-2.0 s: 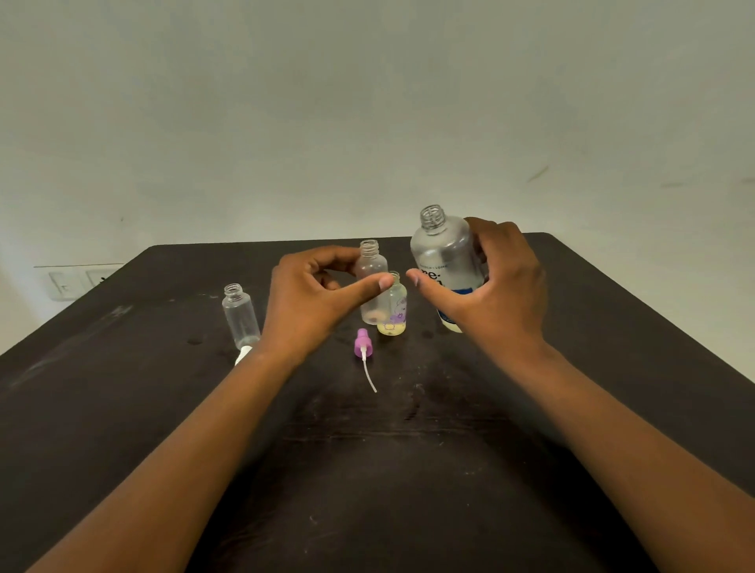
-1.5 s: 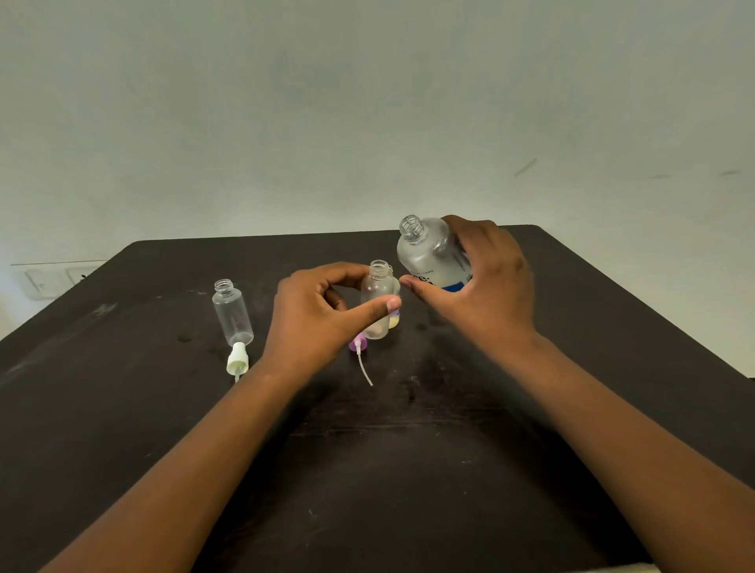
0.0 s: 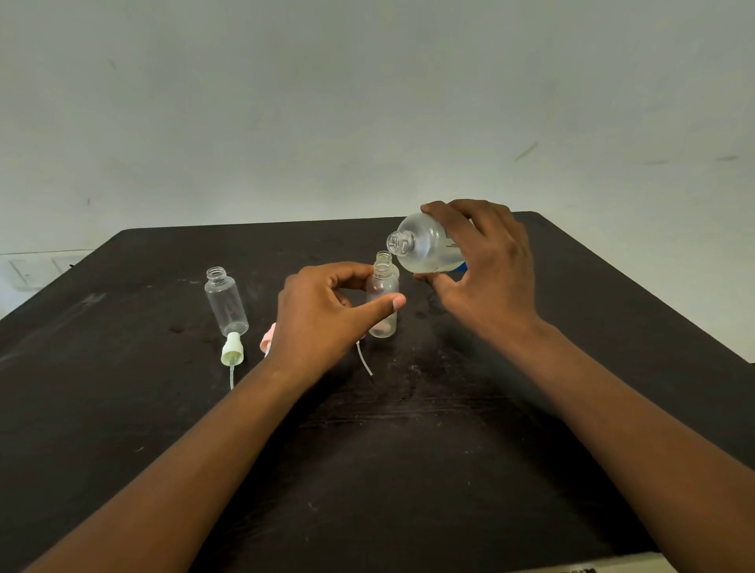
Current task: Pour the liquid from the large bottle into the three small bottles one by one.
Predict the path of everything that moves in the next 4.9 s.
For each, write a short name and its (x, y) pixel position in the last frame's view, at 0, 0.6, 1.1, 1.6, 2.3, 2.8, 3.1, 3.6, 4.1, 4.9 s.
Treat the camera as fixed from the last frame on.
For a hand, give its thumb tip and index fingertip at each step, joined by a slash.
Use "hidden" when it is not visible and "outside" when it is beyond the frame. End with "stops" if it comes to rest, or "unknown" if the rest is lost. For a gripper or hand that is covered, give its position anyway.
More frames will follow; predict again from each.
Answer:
right hand: (433, 270)/(436, 210) (445, 272)/(434, 209) (445, 273)/(433, 211) (447, 273)/(434, 210) (449, 273)/(434, 209) (451, 271)/(434, 209) stops

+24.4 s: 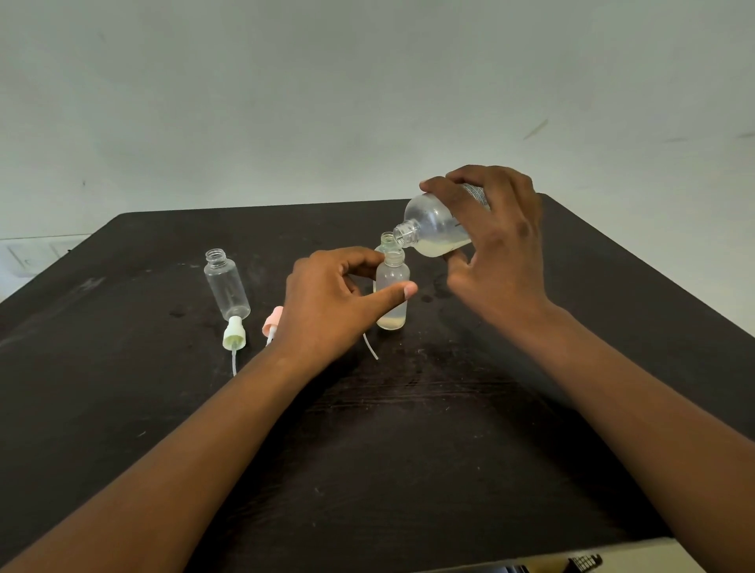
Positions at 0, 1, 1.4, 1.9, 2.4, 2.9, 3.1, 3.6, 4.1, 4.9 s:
large clear bottle with blue label: (447, 221) (449, 218) (441, 229) (427, 245) (425, 247) (429, 245) (429, 244) (428, 246) (433, 243) (448, 218)
small clear bottle with rounded shoulders: (393, 291) (372, 267) (322, 244) (323, 265) (322, 266) (313, 256) stops
small clear cylindrical bottle: (226, 285) (226, 285) (226, 285) (226, 285) (226, 285) (226, 285) (226, 285) (221, 280) (293, 215) (394, 287)
left hand: (410, 280)/(392, 254) (384, 253)/(371, 237) (338, 239)/(326, 227) (338, 255)/(323, 241) (343, 259)/(320, 237) (230, 200)/(218, 195) (232, 215)/(195, 222) (247, 273)/(223, 273) (312, 196)/(298, 202) (418, 272)/(395, 261)
right hand: (467, 247)/(439, 181) (418, 248)/(448, 178) (408, 224)/(438, 184) (403, 233)/(422, 208) (400, 235)/(422, 207) (407, 232)/(428, 205) (409, 233)/(427, 205) (406, 234)/(425, 204) (406, 230)/(433, 204) (429, 250)/(450, 181)

